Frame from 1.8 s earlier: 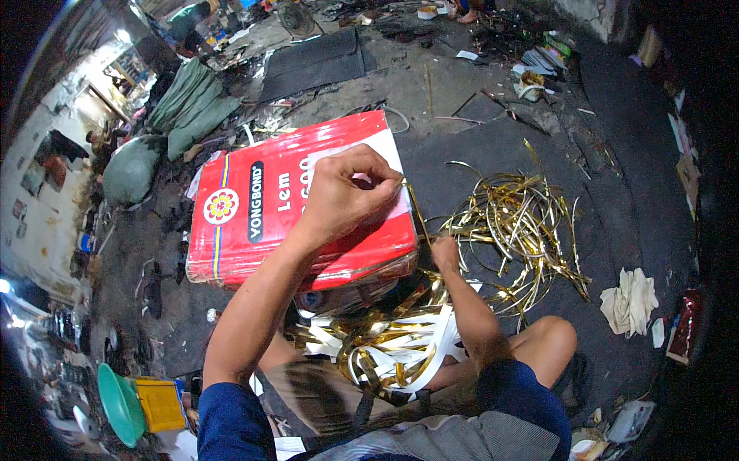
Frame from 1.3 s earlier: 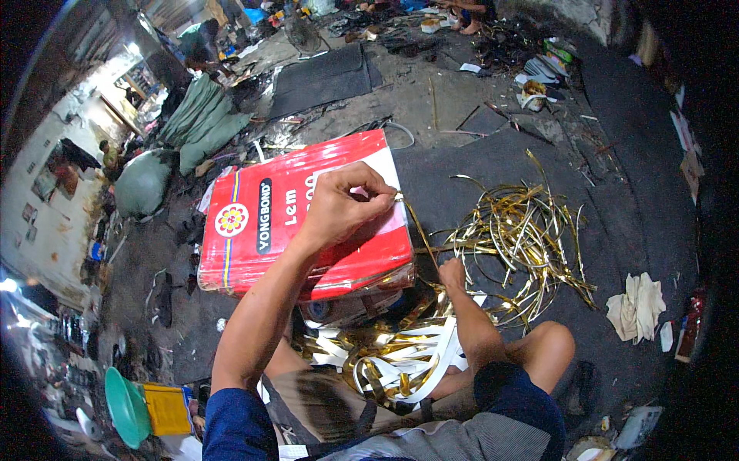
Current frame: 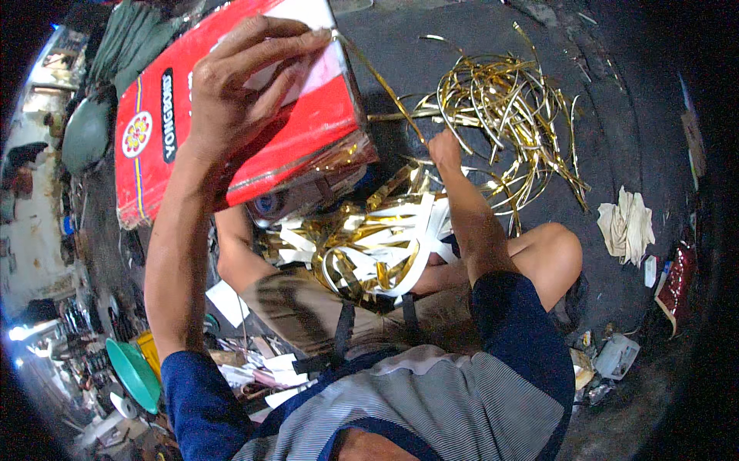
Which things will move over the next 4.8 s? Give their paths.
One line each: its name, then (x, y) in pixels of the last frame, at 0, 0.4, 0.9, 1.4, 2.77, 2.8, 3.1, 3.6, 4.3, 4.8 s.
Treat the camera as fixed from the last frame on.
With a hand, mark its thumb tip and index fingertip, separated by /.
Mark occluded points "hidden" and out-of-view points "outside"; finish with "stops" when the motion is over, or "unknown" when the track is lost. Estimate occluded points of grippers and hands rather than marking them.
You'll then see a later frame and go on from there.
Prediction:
gold strip with white backing: (383, 85) (394, 93) (501, 93) hidden hidden hidden hidden hidden hidden hidden
gold strip with white backing: hidden hidden hidden (390, 283) (178, 132) (175, 133) (176, 126) (188, 119) (202, 118) (213, 115)
left hand: (303, 61)/(324, 37) (325, 118)/(334, 25) (396, 241)/(384, 238) (399, 294)/(396, 289) (302, 78)/(296, 67) (301, 79)/(295, 68) (300, 70)/(296, 58) (305, 57)/(304, 56) (343, 42)/(339, 40) (337, 38)/(335, 41)
right hand: (432, 145)/(438, 144) (431, 140)/(441, 135) (529, 61)/(521, 68) (398, 313)/(377, 280) (318, 70)/(318, 56) (317, 70)/(317, 57) (324, 64)/(314, 47) (339, 44)/(349, 34) (382, 16)/(382, 29) outside/(366, 1)

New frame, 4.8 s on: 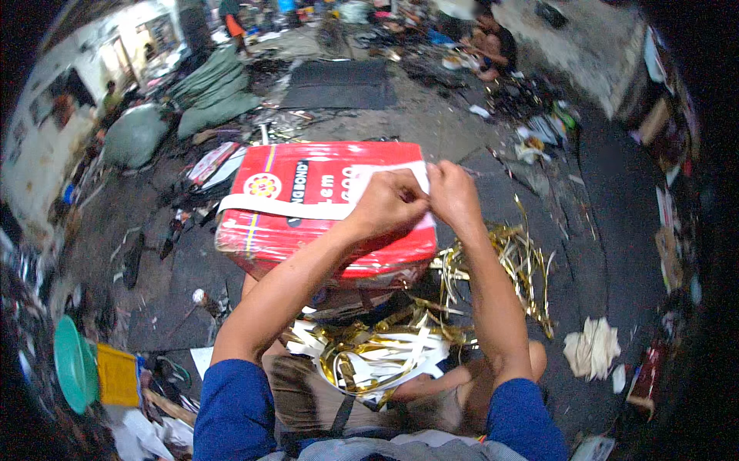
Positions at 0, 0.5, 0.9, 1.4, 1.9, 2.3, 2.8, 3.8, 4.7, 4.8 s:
gold strip with white backing: (318, 211) (415, 202) (407, 241) (409, 249) (414, 257) (454, 253) (481, 320) (504, 245) hidden hidden
gold strip with white backing: hidden hidden hidden hidden hidden hidden hidden hidden (327, 270) (303, 221)
left hand: (424, 201)/(421, 202) (416, 199)/(414, 200) (407, 206)/(406, 207) (410, 205)/(418, 201) (408, 214)/(425, 208) (444, 228)/(444, 214) (410, 360)/(409, 370) (372, 332)/(367, 324) (197, 285)/(198, 295) (176, 229)/(176, 244)
right hand: (430, 165)/(437, 178) (426, 258)/(425, 260) (414, 276)/(417, 279) (419, 289)/(424, 288) (432, 294)/(440, 290) (472, 252)/(473, 255) (540, 237)/(537, 239) (501, 229)/(510, 231) (442, 265)/(443, 261) (436, 224)/(433, 221)

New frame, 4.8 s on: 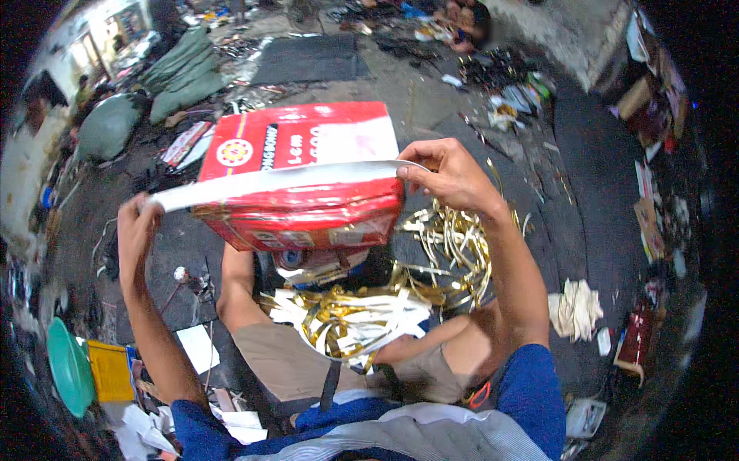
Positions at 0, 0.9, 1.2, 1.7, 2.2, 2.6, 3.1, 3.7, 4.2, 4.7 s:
gold strip with white backing: (275, 180) (268, 169) (264, 167) (272, 166) (278, 170) (296, 168) (297, 171) (290, 176) (388, 168) (387, 251)
left hand: (154, 203)/(154, 218) (370, 166)/(366, 162) (370, 166)/(368, 161) (369, 159)/(367, 161) (388, 157)/(382, 158) (393, 156)/(390, 157) (387, 155)/(382, 158) (381, 155)/(376, 158) (389, 157)/(384, 159) (369, 151)/(365, 155)
right hand: (402, 174)/(400, 173) (381, 168)/(383, 159) (385, 167)/(384, 156) (384, 158)/(392, 152) (395, 147)/(401, 164) (414, 200)/(408, 210) (392, 131)/(399, 140) (394, 160)/(391, 168) (400, 226)/(402, 230) (400, 256)/(402, 258)

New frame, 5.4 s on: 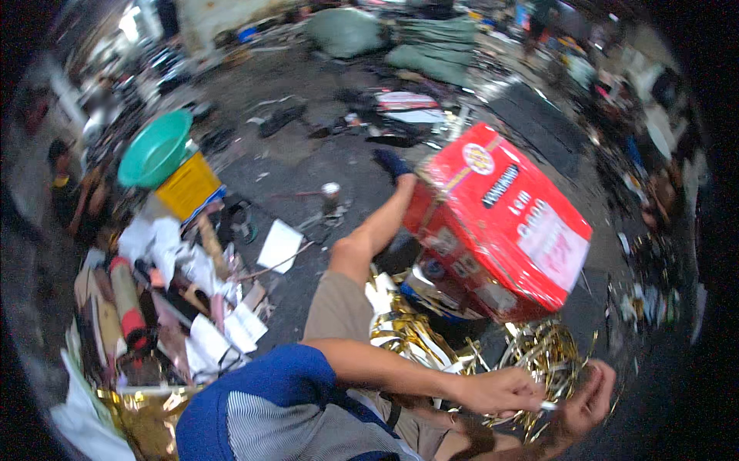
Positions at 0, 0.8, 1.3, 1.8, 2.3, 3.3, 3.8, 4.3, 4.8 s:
gold strip with white backing: (547, 406) (497, 367) (471, 341) (519, 343) hidden hidden hidden hidden hidden
gold strip with white backing: hidden hidden hidden hidden (440, 368) (495, 208) (486, 198) (487, 195) (489, 201)
left hand: (537, 409)/(528, 413) (456, 365)/(462, 360) (470, 340)/(477, 298) (451, 315)/(462, 299) (428, 384)/(432, 384) (523, 188)/(541, 155) (551, 269)/(552, 260) (553, 264)/(550, 255) (552, 256)/(548, 250)
right hand: (595, 370)/(588, 367) (530, 367)/(527, 355) (483, 341)/(471, 344) (540, 358)/(543, 356) (450, 384)/(458, 373) (556, 256)/(561, 252) (561, 276)/(565, 271) (561, 271)/(564, 267) (557, 264)/(559, 264)

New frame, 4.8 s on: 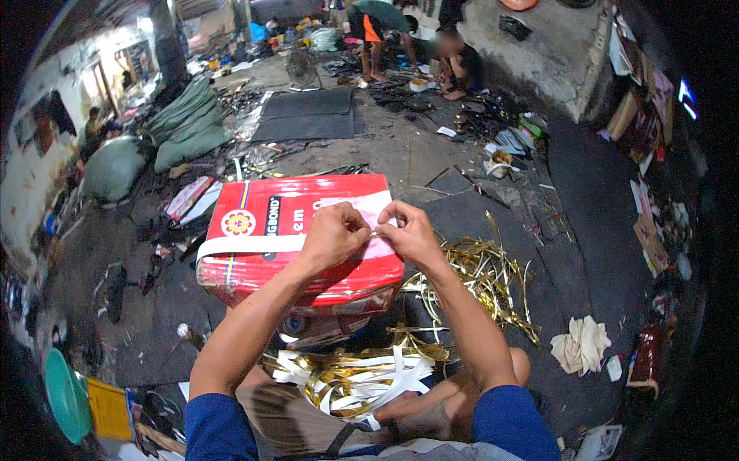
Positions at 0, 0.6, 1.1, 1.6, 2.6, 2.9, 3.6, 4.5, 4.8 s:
gold strip with white backing: (277, 243) (282, 244) (287, 244) (288, 247) (388, 276) (394, 271) (486, 259) hidden hidden
gold strip with white backing: hidden hidden hidden hidden hidden hidden (393, 385) (302, 267) (267, 235)
left hand: (367, 230)/(360, 227) (384, 228)/(375, 230) (387, 225)/(385, 227) (383, 225)/(378, 226) (377, 234)/(386, 229) (374, 241)/(388, 227) (372, 411)/(368, 404) (175, 277)/(171, 278) (335, 228)/(332, 198)
right hand: (379, 229)/(382, 226) (389, 219)/(395, 236) (394, 187)/(400, 205) (392, 220)/(391, 230) (403, 319)/(415, 315) (421, 318)/(427, 316) (491, 257)/(490, 259) (403, 273)/(403, 270) (370, 230)/(371, 215)

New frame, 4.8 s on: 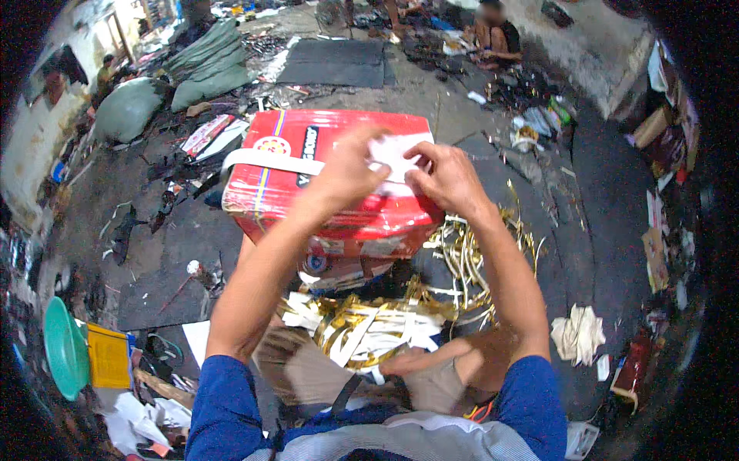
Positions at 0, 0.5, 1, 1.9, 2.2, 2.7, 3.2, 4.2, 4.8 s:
gold strip with white backing: (303, 166) (312, 173) (305, 174) (317, 177) (324, 179) (326, 182) (412, 184) (417, 216) (500, 239)
left hand: (375, 166)/(376, 135) (406, 181)/(403, 176) (407, 182)/(400, 178) (424, 175)/(417, 175) (430, 175)/(426, 175) (425, 173)/(421, 175) (429, 175)/(425, 177) (425, 192)/(438, 170) (374, 336)/(371, 318)
right hand: (410, 172)/(412, 158) (424, 183)/(424, 172) (421, 182)/(422, 172) (433, 167)/(438, 182) (442, 173)/(442, 182) (433, 146)/(435, 157) (420, 236)/(421, 239) (433, 267)/(442, 264) (514, 219)/(512, 222)

